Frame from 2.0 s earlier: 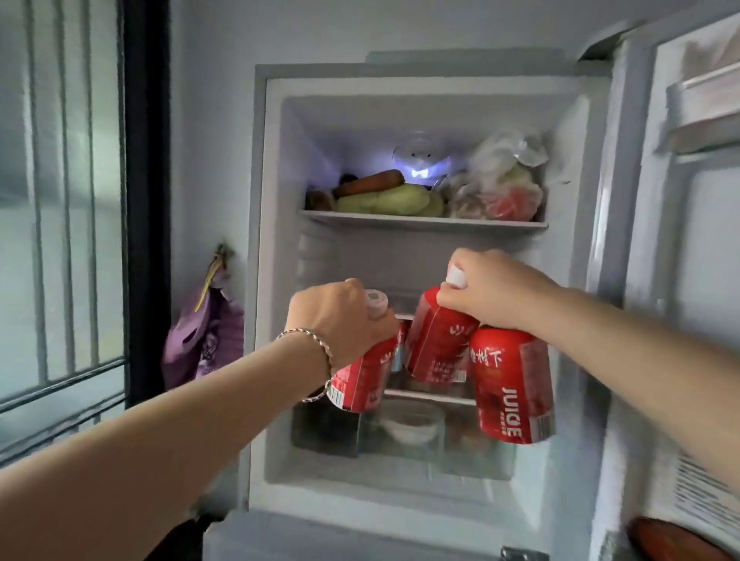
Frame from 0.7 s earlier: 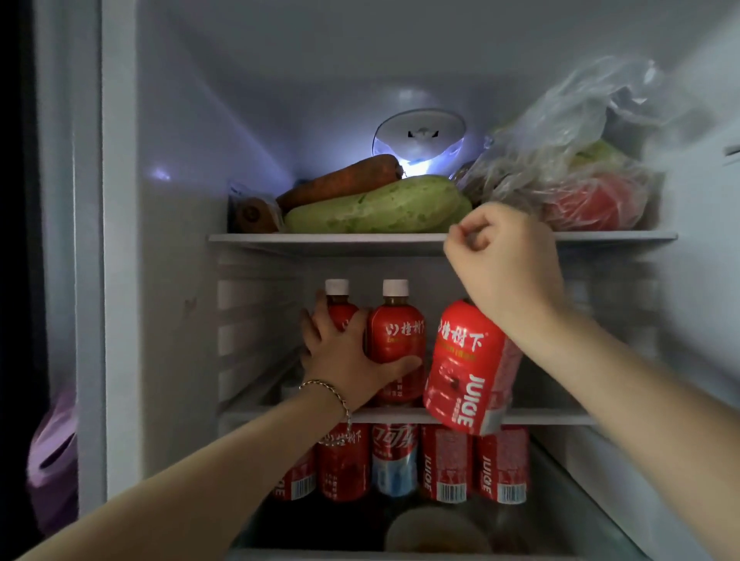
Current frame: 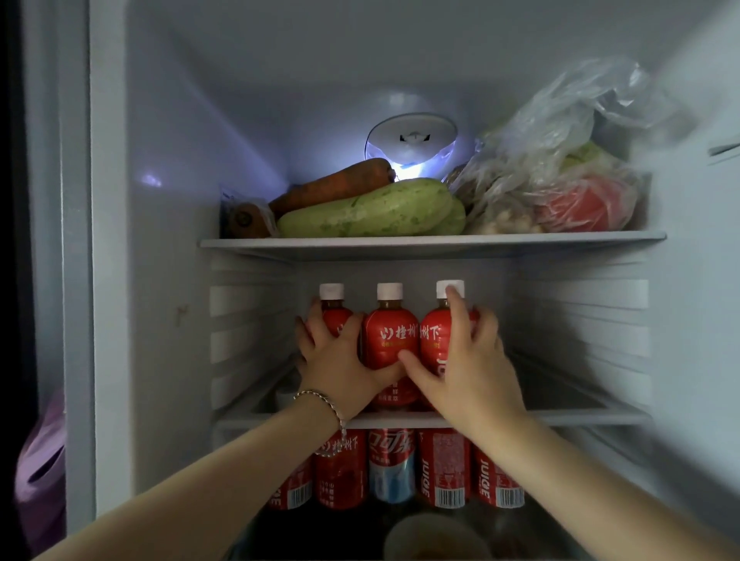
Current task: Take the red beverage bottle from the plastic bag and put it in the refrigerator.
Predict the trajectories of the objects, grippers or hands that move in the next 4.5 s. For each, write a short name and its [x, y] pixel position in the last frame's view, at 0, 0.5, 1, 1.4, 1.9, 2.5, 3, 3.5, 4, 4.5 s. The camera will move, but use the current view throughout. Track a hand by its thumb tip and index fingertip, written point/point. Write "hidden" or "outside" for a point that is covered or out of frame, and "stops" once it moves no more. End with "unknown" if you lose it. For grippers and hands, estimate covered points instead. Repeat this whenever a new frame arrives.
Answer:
red juice bottle with white cap: [332, 338] [324, 323] [317, 325] [318, 326] [318, 326] hidden hidden hidden hidden hidden
red juice bottle with white cap: [391, 347] [371, 327] [357, 325] [357, 321] [369, 328] hidden hidden hidden hidden hidden
red juice bottle with white cap: [447, 345] [412, 323] [398, 324] [397, 321] [413, 327] hidden hidden hidden hidden hidden
left hand: [406, 361]/[367, 307] [391, 356]/[357, 299] [349, 352]/[344, 342] [367, 352]/[366, 336] [305, 394]/[298, 400] unknown
right hand: [399, 353]/[448, 283] [370, 344]/[436, 302] [397, 342]/[404, 338] [393, 348]/[398, 347] [363, 396]/[353, 396] unknown

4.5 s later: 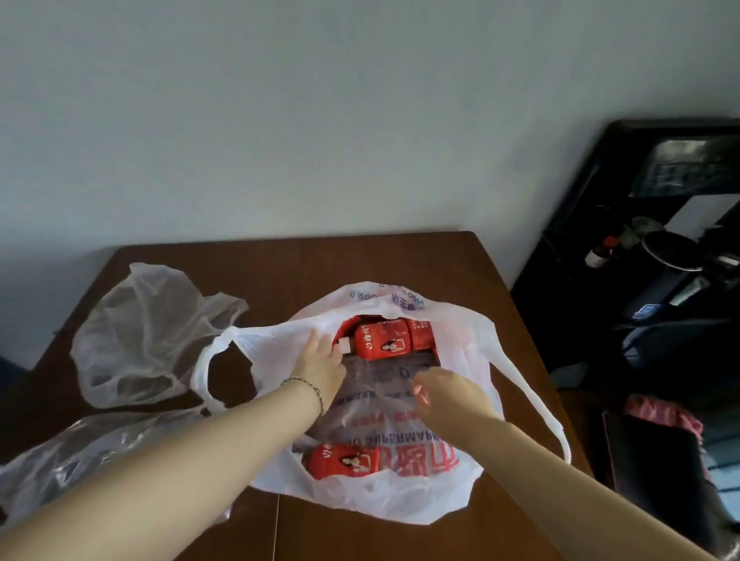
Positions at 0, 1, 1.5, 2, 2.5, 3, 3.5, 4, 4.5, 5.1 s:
red juice bottle with white cap: [341, 460] [341, 460] [341, 460] [341, 460] [343, 453] [338, 466] [362, 430] [354, 399] [527, 430] hidden
red juice bottle with white cap: hidden [312, 358] [369, 381] [374, 394] [392, 399] [389, 393] [404, 398] [402, 399] [640, 429] hidden
red juice bottle with white cap: [380, 340] [398, 384] [413, 400] [419, 400] [437, 457] [430, 454] [440, 457] [443, 440] outside hidden
white plastic shopping bag: [376, 405] [366, 384] [366, 384] [366, 384] [366, 384] [366, 384] [366, 384] [366, 384] [366, 384] hidden
left hand: [332, 378]/[339, 357] [308, 380]/[335, 374] [381, 375]/[358, 345] [361, 376]/[362, 412] [324, 434]/[330, 427] [325, 453]/[316, 435] [368, 419]/[357, 407] [363, 378]/[344, 369] [607, 406]/[563, 385] unknown
right hand: [414, 387]/[409, 384] [391, 408]/[390, 388] [401, 383]/[399, 375] [391, 405]/[401, 372] [392, 410]/[406, 394] [388, 380]/[400, 371] [407, 402]/[420, 375] [397, 401]/[405, 383] [647, 442]/[699, 432] unknown

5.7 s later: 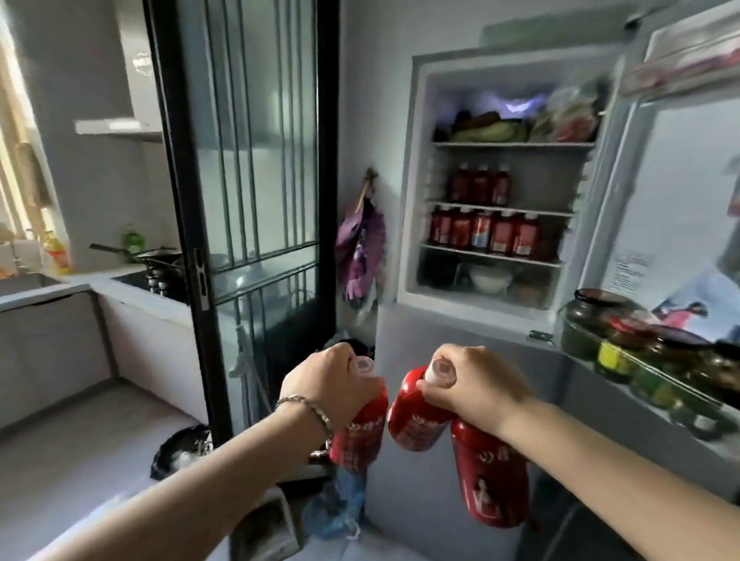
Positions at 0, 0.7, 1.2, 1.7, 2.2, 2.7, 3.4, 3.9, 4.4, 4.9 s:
red juice bottle with white cap: [358, 422] [459, 228] [480, 189] [482, 188] [482, 187] [483, 187] [483, 190] [482, 191] [454, 187] [455, 187]
red juice bottle with white cap: [420, 408] [493, 220] [504, 186] [504, 188] [506, 191] [512, 189] [521, 192] [521, 191] [514, 181] [514, 181]
red juice bottle with white cap: [490, 468] [520, 242] [521, 201] [523, 201] [527, 190] [535, 188] [543, 192] [542, 190] [531, 182] [531, 182]
left hand: [383, 368]/[359, 368] [474, 198]/[464, 194] [490, 164]/[483, 163] [510, 170]/[504, 158] [517, 183]/[506, 161] [513, 186]/[512, 162] [488, 198]/[496, 190] [493, 193]/[497, 183] [462, 190]/[472, 174] [463, 189]/[469, 180]
right hand: [417, 379]/[431, 374] [493, 195]/[503, 197] [503, 162]/[516, 167] [508, 162]/[518, 166] [531, 148]/[537, 161] [505, 179]/[531, 169] [518, 204]/[538, 179] [513, 205]/[526, 202] [494, 200]/[497, 201] [489, 199]/[494, 203]

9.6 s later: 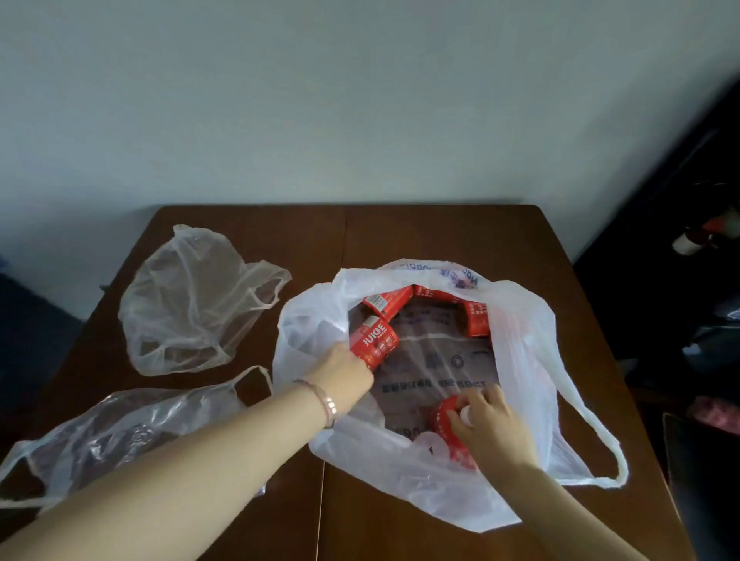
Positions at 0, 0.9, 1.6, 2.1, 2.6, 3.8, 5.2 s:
red juice bottle with white cap: [454, 426] [446, 425] [456, 454] [464, 446] hidden hidden hidden
red juice bottle with white cap: [371, 345] [405, 386] [399, 435] [401, 405] [401, 407] [399, 437] hidden
red juice bottle with white cap: [388, 302] [388, 302] [388, 302] [391, 303] [399, 303] [399, 377] hidden
left hand: [360, 394]/[364, 372] [414, 384]/[389, 366] [403, 393]/[407, 391] [396, 331]/[396, 283] [422, 309]/[378, 310] [399, 375]/[395, 344] unknown
right hand: [445, 402]/[452, 388] [440, 399]/[443, 382] [412, 426]/[414, 396] [412, 389]/[435, 384] [409, 395]/[430, 387] [416, 417]/[441, 414] unknown

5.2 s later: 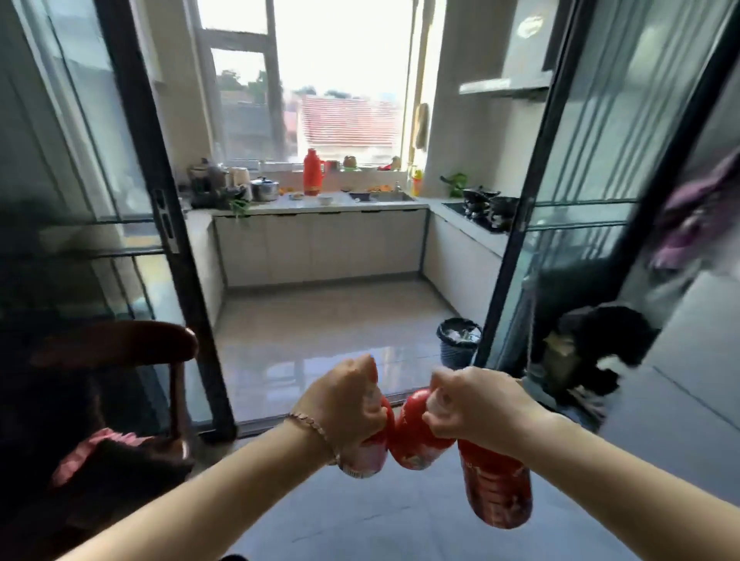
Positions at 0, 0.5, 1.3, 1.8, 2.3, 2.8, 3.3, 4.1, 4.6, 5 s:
red juice bottle with white cap: [497, 477] outside outside outside outside outside outside outside stops
red juice bottle with white cap: [419, 429] [697, 329] outside outside outside outside outside outside outside outside
red juice bottle with white cap: [365, 440] [656, 316] outside outside outside outside outside outside stops
left hand: [380, 390]/[374, 372] [676, 301]/[667, 293] outside outside outside outside outside outside outside outside
right hand: [423, 403]/[438, 389] [699, 310]/[716, 304] outside outside outside outside outside outside outside outside

